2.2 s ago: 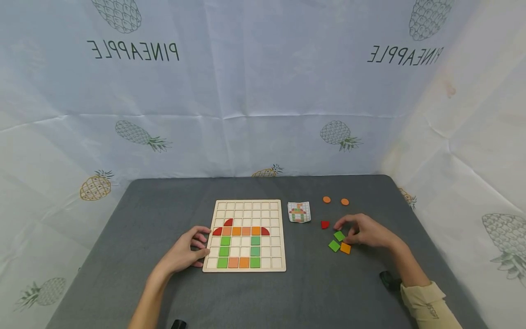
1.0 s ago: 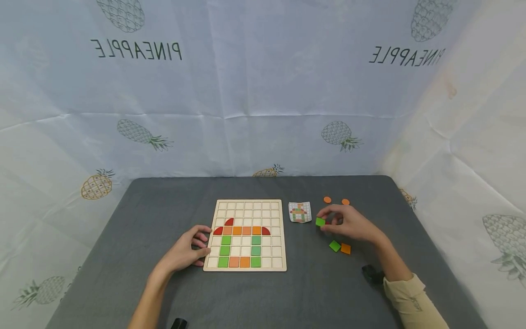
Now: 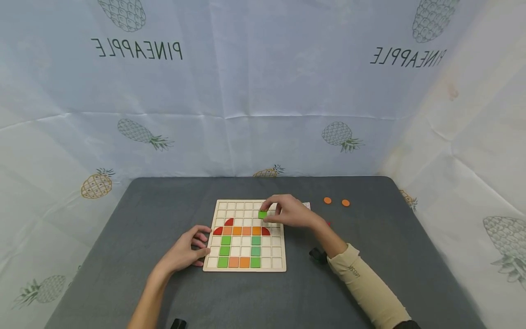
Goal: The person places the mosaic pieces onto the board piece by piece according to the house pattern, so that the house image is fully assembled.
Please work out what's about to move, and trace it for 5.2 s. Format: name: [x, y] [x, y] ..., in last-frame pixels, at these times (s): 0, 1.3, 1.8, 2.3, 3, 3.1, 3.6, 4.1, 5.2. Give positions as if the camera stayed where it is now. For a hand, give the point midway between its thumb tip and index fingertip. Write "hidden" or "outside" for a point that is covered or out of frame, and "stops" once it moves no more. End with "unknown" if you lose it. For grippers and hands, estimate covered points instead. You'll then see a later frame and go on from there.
green square tile: [263, 215] [238, 221] stops
green square tile: [335, 246] [335, 246] [335, 246] hidden hidden hidden [335, 246] [334, 245] [289, 222]
right hand: [262, 219] [237, 224] [243, 225] [262, 231] [308, 245] [313, 247] [331, 251] [333, 248] [288, 224]

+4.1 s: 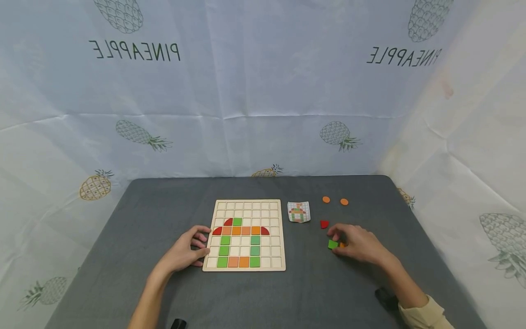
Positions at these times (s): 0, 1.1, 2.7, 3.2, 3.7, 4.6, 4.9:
green square tile: [333, 244] [288, 221] [246, 221] stops
right hand: [332, 247] [287, 224] [245, 223] [257, 219] [283, 217] [321, 226] [321, 226]

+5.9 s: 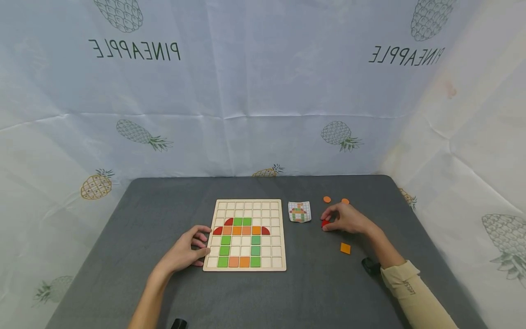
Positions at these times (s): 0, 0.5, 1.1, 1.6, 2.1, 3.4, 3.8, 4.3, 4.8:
red quarter-circle tile: [325, 223] [326, 223] [319, 215] [295, 211] [269, 218] [256, 222] stops
right hand: [325, 227] [326, 227] [318, 219] [293, 216] [266, 223] [256, 224] [266, 216] [289, 209] [314, 211]

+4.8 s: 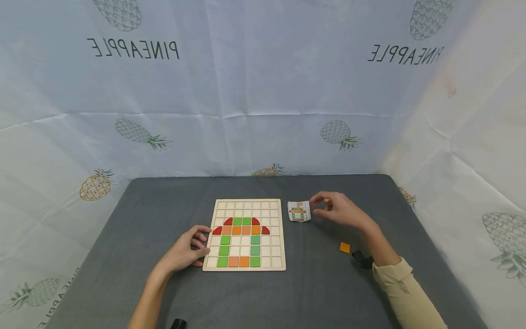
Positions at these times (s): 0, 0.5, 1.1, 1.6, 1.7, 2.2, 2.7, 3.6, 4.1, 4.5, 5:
orange square tile: [345, 248] [345, 248] [345, 247] [343, 247] [342, 245] [329, 228] [300, 212] [255, 210] [247, 212] stops
right hand: [314, 210] [331, 234] [343, 251] [343, 250] [341, 248] [329, 232] [299, 216] [252, 212] [243, 214] [245, 215] [259, 206]

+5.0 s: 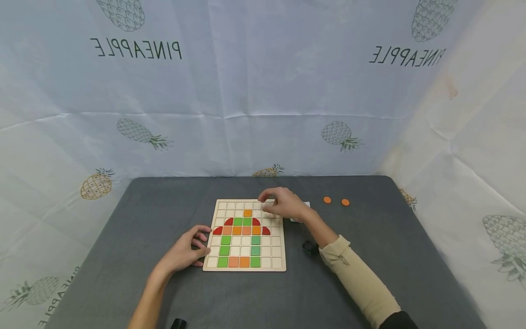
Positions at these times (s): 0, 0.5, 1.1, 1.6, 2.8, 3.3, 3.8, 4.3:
orange round tile: [327, 200] hidden hidden [327, 200] [303, 195] [279, 197] [256, 201] [249, 204]
right hand: [260, 206] [291, 197] [322, 195] [326, 201] [303, 194] [278, 198] [253, 202] [245, 205]

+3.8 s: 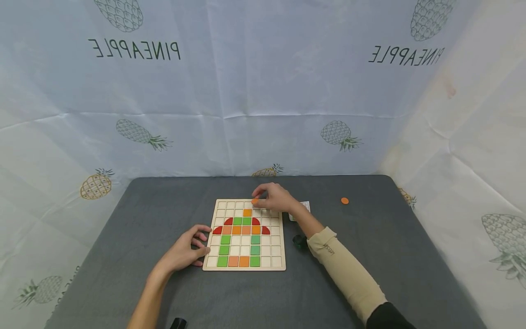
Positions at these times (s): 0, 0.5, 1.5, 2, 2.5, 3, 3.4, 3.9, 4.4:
orange round tile: [344, 200] [344, 200] [344, 200] [344, 200] [344, 200] [345, 201] [334, 199] [304, 195] [272, 199]
right hand: [252, 202] [245, 204] [281, 198] [321, 196] [341, 198] [344, 201] [335, 198] [303, 194] [270, 200]

